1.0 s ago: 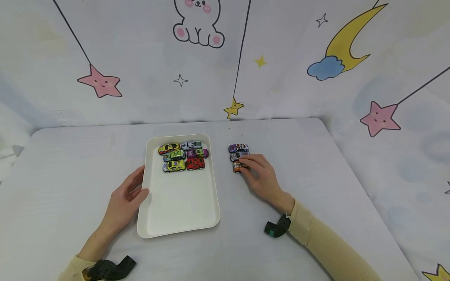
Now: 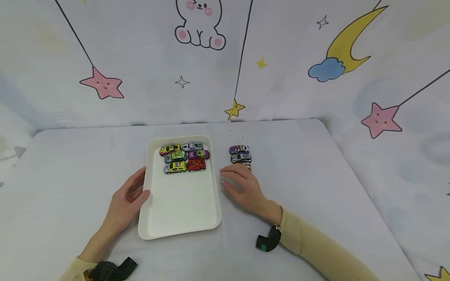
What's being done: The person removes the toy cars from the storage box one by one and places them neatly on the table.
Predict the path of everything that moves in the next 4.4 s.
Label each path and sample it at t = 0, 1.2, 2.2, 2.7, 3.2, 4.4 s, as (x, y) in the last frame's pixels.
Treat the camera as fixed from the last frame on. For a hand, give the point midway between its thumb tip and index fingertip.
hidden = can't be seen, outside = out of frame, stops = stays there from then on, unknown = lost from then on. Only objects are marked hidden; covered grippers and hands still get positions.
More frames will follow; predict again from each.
right hand: (222, 179) (195, 165) (196, 167) stops

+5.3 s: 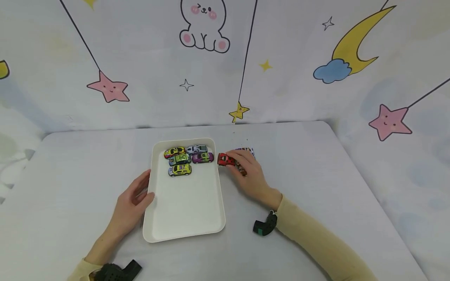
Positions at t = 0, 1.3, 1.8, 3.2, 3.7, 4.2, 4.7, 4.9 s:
red toy car: (226, 160) (263, 148) (262, 151) stops
right hand: (228, 161) (265, 147) (264, 149) (264, 150) (265, 149) (246, 162) (202, 180) (197, 169)

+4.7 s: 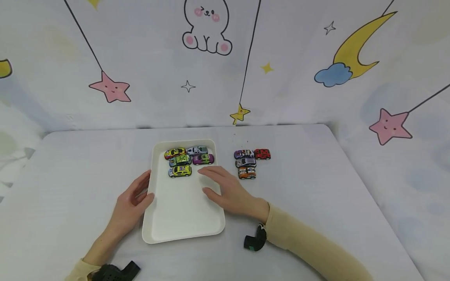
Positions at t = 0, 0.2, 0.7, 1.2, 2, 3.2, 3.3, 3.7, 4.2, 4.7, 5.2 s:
purple and green toy car: (203, 159) (203, 159) (199, 160) (199, 160) (199, 162) (198, 164) (198, 164) (197, 163) (196, 160) (206, 161) (226, 163)
right hand: (202, 181) (198, 170) (197, 160) (198, 160) (198, 161) (198, 163) (198, 163) (197, 162) (194, 160) (203, 162) (223, 163)

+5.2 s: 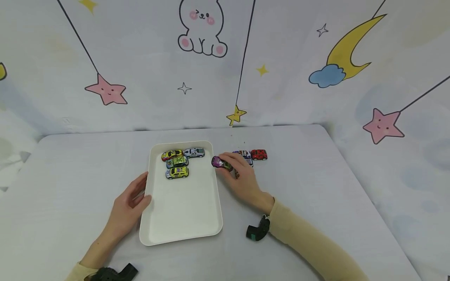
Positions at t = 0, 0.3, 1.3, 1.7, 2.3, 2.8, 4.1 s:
purple and green toy car: (222, 163) (236, 162) (263, 162) stops
right hand: (220, 164) (235, 163) (262, 161) (262, 163) unknown

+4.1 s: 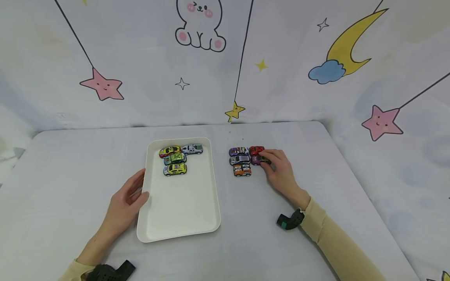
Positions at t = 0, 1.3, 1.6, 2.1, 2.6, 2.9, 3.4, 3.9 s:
right hand: (262, 159) (257, 157) (242, 159) (212, 168) (197, 161) (196, 155) (194, 150) (194, 151)

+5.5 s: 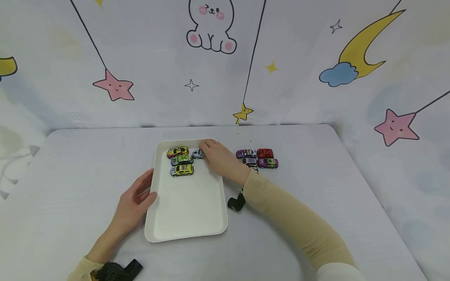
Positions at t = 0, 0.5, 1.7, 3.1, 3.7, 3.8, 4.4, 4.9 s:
white and blue toy car: (200, 154) (200, 154) (202, 157) (240, 169) (255, 169) (258, 169) (269, 171) (268, 173)
right hand: (203, 153) (203, 153) (206, 157) (245, 169) (260, 169) (263, 169) (273, 171) (272, 173)

